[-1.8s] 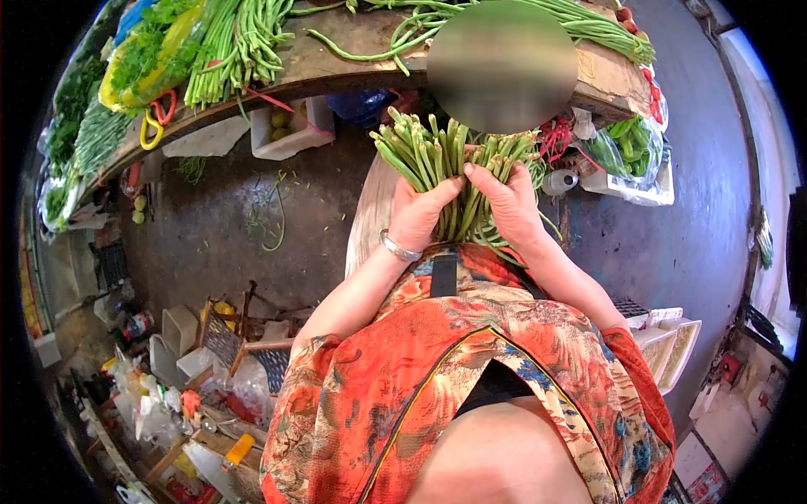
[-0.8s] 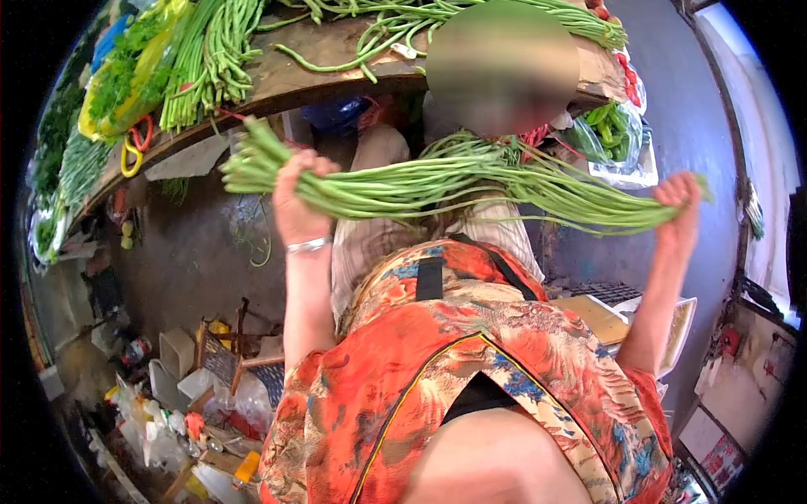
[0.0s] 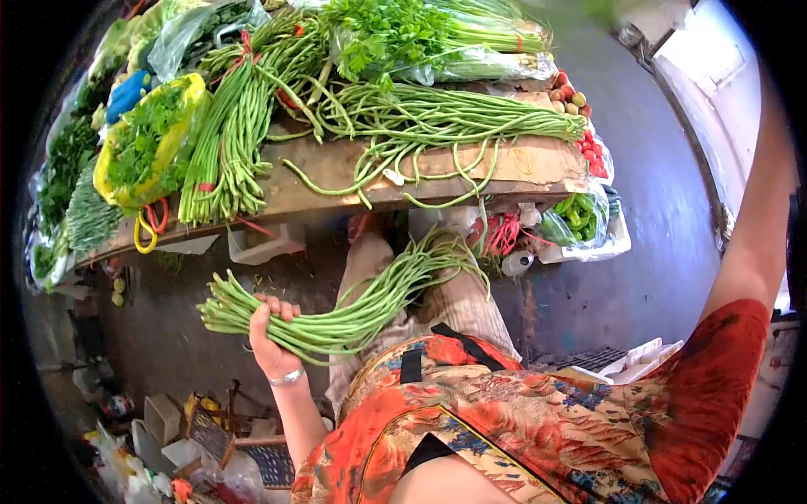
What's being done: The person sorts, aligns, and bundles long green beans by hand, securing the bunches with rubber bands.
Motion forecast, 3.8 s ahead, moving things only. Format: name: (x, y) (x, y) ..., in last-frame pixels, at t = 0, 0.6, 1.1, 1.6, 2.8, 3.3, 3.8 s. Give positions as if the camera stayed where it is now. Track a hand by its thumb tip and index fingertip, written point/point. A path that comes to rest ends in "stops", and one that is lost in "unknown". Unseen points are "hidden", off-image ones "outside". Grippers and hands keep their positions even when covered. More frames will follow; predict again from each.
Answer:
thick bunch of long green beans: (347, 324) (354, 317) (360, 316) hidden (343, 328) (302, 336) (182, 392)
handful of long green beans: (599, 10) (396, 130) (411, 127) (426, 134) (414, 133) stops
small handful of long green beans: hidden hidden hidden hidden (374, 296) (306, 270) (283, 40)
left hand: (262, 307)/(262, 300) (282, 303)/(279, 291) (295, 301)/(291, 289) unknown

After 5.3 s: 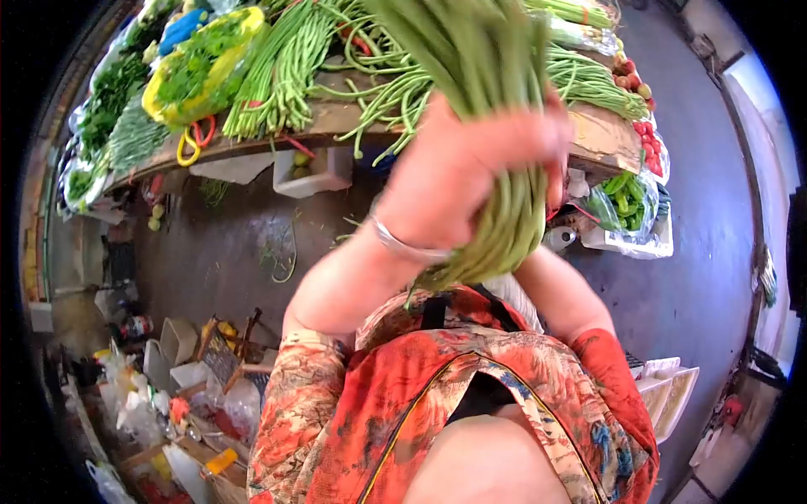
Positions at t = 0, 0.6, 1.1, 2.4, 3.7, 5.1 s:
thick bunch of long green beans: (498, 176) (383, 239) (335, 264) (357, 248) (365, 252) (375, 252)
left hand: (548, 117)/(558, 133) (370, 180)/(374, 166) (342, 242)/(345, 209) (365, 229)/(366, 203) (369, 223)/(371, 203) (378, 228)/(383, 210)
right hand: (453, 195)/(432, 194) (522, 255)/(521, 252) (360, 212)/(355, 195) (351, 185)/(347, 177) (369, 175)/(371, 175) (388, 161)/(387, 181)

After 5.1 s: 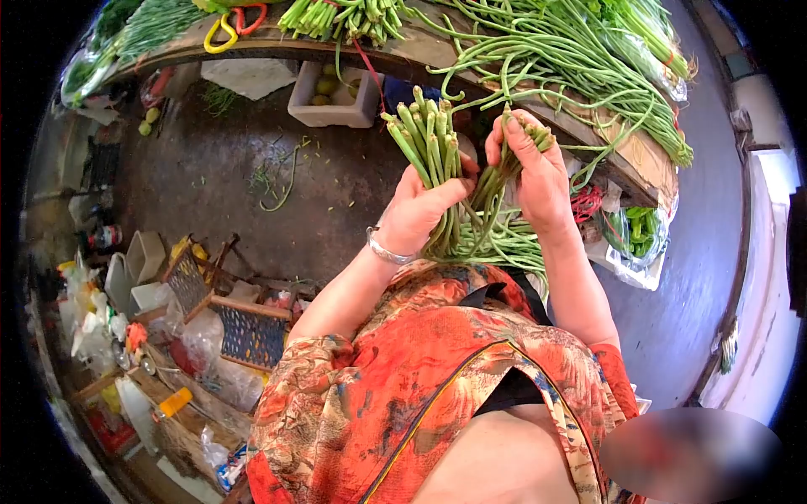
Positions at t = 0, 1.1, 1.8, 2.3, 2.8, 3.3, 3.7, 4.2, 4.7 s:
thick bunch of long green beans: (454, 212) (457, 218) (458, 220) (457, 223) (457, 222) (459, 222) (463, 221) (460, 220) (472, 221)
left hand: (464, 185)/(470, 167) (476, 191)/(479, 172) (464, 186)/(460, 156) (478, 198)/(474, 154) (475, 193)/(471, 154) (480, 196)/(469, 151) (488, 196)/(476, 151) (490, 193)/(475, 145) (496, 203)/(487, 150)
right hand: (513, 119)/(495, 138) (491, 138)/(479, 136) (486, 156)/(483, 150) (480, 163)/(474, 157) (479, 173)/(471, 171) (473, 175)/(464, 167) (482, 166)/(469, 155) (544, 133)/(526, 138) (470, 173)/(474, 153)

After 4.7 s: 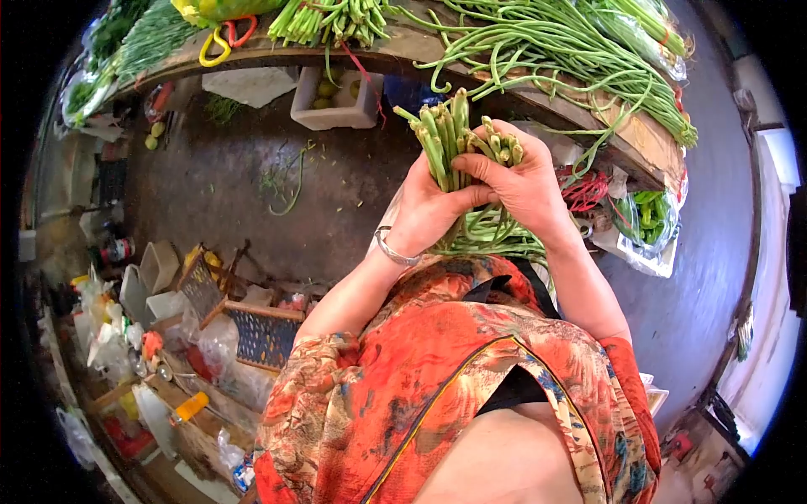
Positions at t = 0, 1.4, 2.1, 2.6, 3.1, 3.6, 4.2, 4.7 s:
thick bunch of long green beans: (467, 212) (473, 209) (487, 213) (487, 213) (484, 213) (480, 210) (486, 212) (491, 216)
left hand: (490, 193)/(478, 140) (479, 182)/(483, 151) (492, 187)/(494, 164) (491, 182)/(495, 157) (481, 175)/(478, 164) (482, 170)/(481, 166) (487, 189)/(485, 174) (497, 207)/(496, 186)
right hand: (460, 163)/(463, 143) (487, 148)/(486, 128) (504, 142)/(504, 123) (493, 154)/(499, 123) (496, 151)/(498, 136) (495, 158)/(497, 144) (494, 165)/(491, 152) (489, 178)/(490, 152)

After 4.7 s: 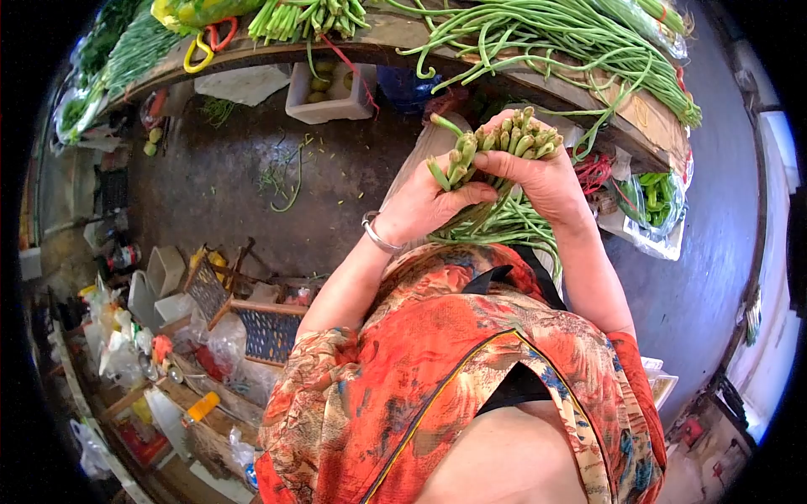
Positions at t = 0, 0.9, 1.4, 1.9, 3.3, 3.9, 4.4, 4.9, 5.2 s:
left hand: (491, 195)/(490, 173) (472, 164)/(476, 161) (483, 190)/(487, 177) (473, 173)/(481, 164) (460, 157)/(468, 157) (463, 188)/(479, 168) (464, 199)/(488, 173) (480, 184)/(495, 167) (489, 199)/(499, 176)
right hand: (479, 165)/(480, 138) (490, 159)/(481, 145) (502, 143)/(501, 123) (505, 135)/(501, 123) (506, 151)/(504, 134) (491, 156)/(490, 139) (480, 172)/(470, 142) (483, 161)/(485, 139) (474, 171)/(471, 146)

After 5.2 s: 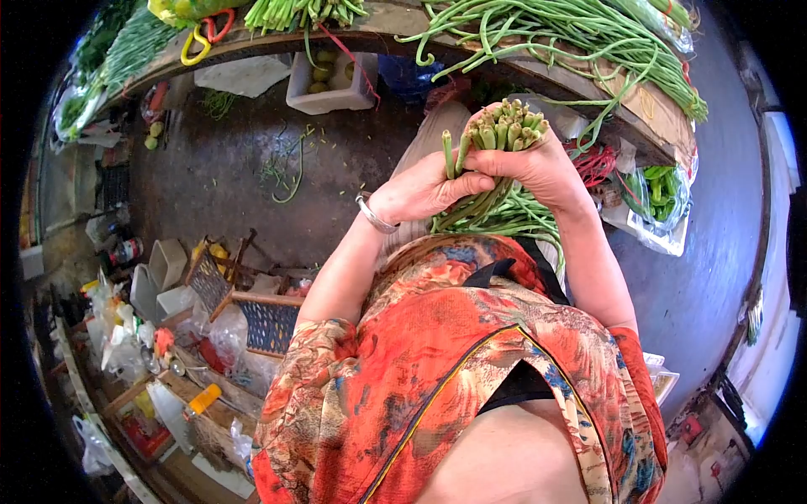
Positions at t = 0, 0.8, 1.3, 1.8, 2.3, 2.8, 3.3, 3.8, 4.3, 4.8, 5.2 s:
thick bunch of long green beans: (489, 195) (495, 185) (494, 179) (490, 182) (496, 181) (506, 178) (527, 174) (503, 180) (520, 185) (513, 183) (508, 181)
left hand: (490, 189)/(500, 166) (498, 200)/(499, 159) (504, 200)/(494, 178) (461, 185)/(459, 158) (489, 150)/(480, 140) (512, 201)/(482, 65) (538, 203)/(547, 163) (540, 199)/(539, 136) (533, 216)/(546, 174) (535, 215)/(543, 154) (520, 185)/(523, 155)
right hand: (474, 160)/(471, 134) (490, 157)/(482, 135) (495, 143)/(495, 123) (503, 129)/(497, 117) (495, 133)/(496, 114) (490, 157)/(489, 133) (495, 192)/(511, 92) (495, 177)/(463, 113) (647, 245)/(489, 38) (444, 235)/(420, 136) (579, 120)/(544, 71)

